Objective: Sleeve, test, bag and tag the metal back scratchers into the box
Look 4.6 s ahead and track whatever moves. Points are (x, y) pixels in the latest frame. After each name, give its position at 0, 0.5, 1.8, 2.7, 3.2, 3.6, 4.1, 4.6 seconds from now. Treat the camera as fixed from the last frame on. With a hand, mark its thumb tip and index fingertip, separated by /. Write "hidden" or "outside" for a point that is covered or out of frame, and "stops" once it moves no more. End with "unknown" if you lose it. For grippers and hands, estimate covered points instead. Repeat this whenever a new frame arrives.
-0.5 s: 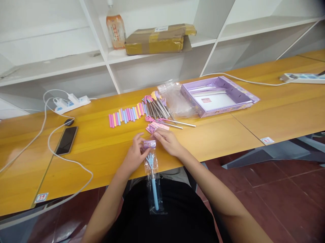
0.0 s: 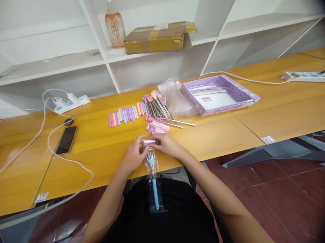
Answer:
metal back scratcher with pink claw: (176, 122) (176, 122) (176, 122) (176, 122) (175, 122) (174, 123) (173, 112) (176, 106)
left hand: (149, 147)/(147, 137) (147, 146)/(146, 136) (136, 140)/(134, 135) (102, 125)/(101, 123) (111, 124)/(108, 122) (112, 124)/(109, 122) (111, 126)/(108, 125) (108, 127)/(107, 126)
right hand: (148, 145)/(148, 143) (151, 146)/(152, 148) unknown

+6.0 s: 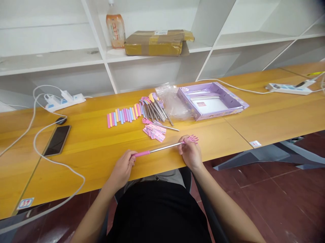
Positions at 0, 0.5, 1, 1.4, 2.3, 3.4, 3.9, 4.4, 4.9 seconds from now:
pink handle sleeve: (141, 154) (141, 155) (142, 157) (143, 159) (142, 158) (121, 164) (99, 167) (99, 167) (109, 165)
metal back scratcher with pink claw: (174, 145) (173, 146) (169, 150) (162, 156) (159, 155) (151, 156) (159, 152) (158, 152) (155, 151)
left hand: (134, 157)/(138, 157) (134, 157)/(137, 157) (135, 160)/(139, 158) (134, 161)/(139, 161) (134, 160)/(139, 160) (121, 162)/(119, 166) (97, 164)/(96, 169) (97, 165)/(96, 170) (110, 165)/(111, 167)
right hand: (184, 138)/(182, 142) (183, 139)/(181, 143) (176, 145)/(172, 149) (168, 152)/(158, 156) (162, 151)/(153, 156) (181, 151)/(180, 153) (214, 136)/(218, 139) unknown

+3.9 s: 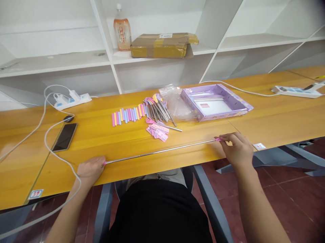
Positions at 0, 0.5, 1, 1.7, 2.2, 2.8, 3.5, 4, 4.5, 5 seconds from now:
pink handle sleeve: (104, 163) (103, 163) (113, 161) hidden hidden hidden (105, 163) (105, 162) hidden hidden
metal back scratcher with pink claw: (161, 151) (160, 152) (158, 150) (148, 157) (148, 157) (152, 156) (162, 152) (161, 151) (154, 154) (149, 160)
left hand: (102, 160)/(100, 165) (102, 161)/(100, 166) (115, 161)/(115, 164) (140, 159)/(137, 162) (141, 159)/(137, 162) (137, 158)/(135, 162) (104, 160)/(102, 165) (105, 160)/(103, 165) (131, 160)/(132, 163) (140, 161)/(138, 163)

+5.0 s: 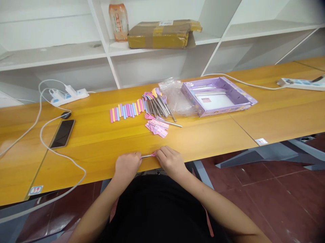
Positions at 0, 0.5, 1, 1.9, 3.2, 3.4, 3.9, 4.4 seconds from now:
pink handle sleeve: hidden hidden (99, 165) hidden (144, 149) (144, 149) (143, 147) (142, 143)
metal back scratcher with pink claw: (148, 156) (149, 154) (157, 150) (155, 149) (154, 146) (155, 145) (154, 143) (151, 136)
left hand: (139, 157)/(137, 159) (139, 156)/(137, 159) (97, 163)/(95, 167) (127, 158)/(127, 161) (143, 150)/(140, 152) (144, 150)/(140, 152) (143, 148)/(140, 151) (138, 148)/(145, 140)
right hand: (156, 152)/(159, 157) (155, 152)/(158, 156) (211, 135)/(214, 137) (180, 139)/(179, 141) (160, 145)/(163, 144) (167, 127)/(171, 128) (169, 104)/(175, 98) (178, 108)/(180, 103)

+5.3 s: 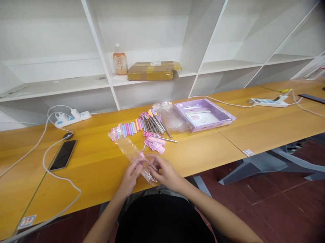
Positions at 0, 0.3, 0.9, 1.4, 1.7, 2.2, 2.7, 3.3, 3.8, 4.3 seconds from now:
pink handle sleeve: (147, 162) (149, 163) (171, 178) (168, 176) (161, 175) (151, 171) (138, 164) (148, 168) (158, 209) (149, 216)
metal back scratcher with pink claw: (153, 153) (155, 153) (158, 163) (153, 169) (149, 167) (135, 163) (128, 152) (142, 154) (150, 186) (145, 193)
clear plastic bag: (135, 157) (139, 160) (116, 155) (118, 154) (124, 152) (124, 156) (130, 156) (142, 154) (153, 191) (146, 195)
right hand: (149, 168)/(146, 157) (152, 159)/(149, 158) (165, 166)/(160, 170) (161, 172)/(165, 182) (158, 172)/(151, 165) (157, 180)/(156, 171) (155, 185)/(150, 169) (152, 177)/(153, 164) (167, 226)/(167, 213) (158, 221)/(164, 212)

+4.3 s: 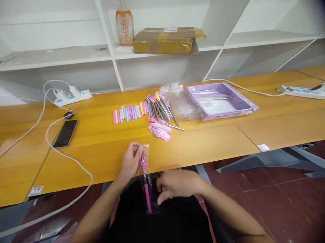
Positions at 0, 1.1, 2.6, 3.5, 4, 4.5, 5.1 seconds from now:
pink handle sleeve: (148, 198) (149, 199) (151, 197) (151, 196) (151, 196) (151, 193) (152, 190)
metal back scratcher with pink claw: (145, 178) (148, 178) (150, 177) (149, 177) (149, 176) (150, 174) (151, 172)
clear plastic bag: (146, 180) (149, 181) (151, 181) (150, 179) (150, 179) (151, 178) (153, 177)
left hand: (142, 147)/(140, 148) (142, 148)/(146, 147) (146, 149)/(151, 148) (146, 147)/(150, 144) (146, 147)/(150, 144) unknown
right hand: (156, 204)/(163, 195) (153, 142)/(149, 141) (156, 141)/(150, 137) (154, 139)/(153, 137) (153, 143)/(153, 142) (155, 139)/(152, 139) (156, 137)/(153, 137)

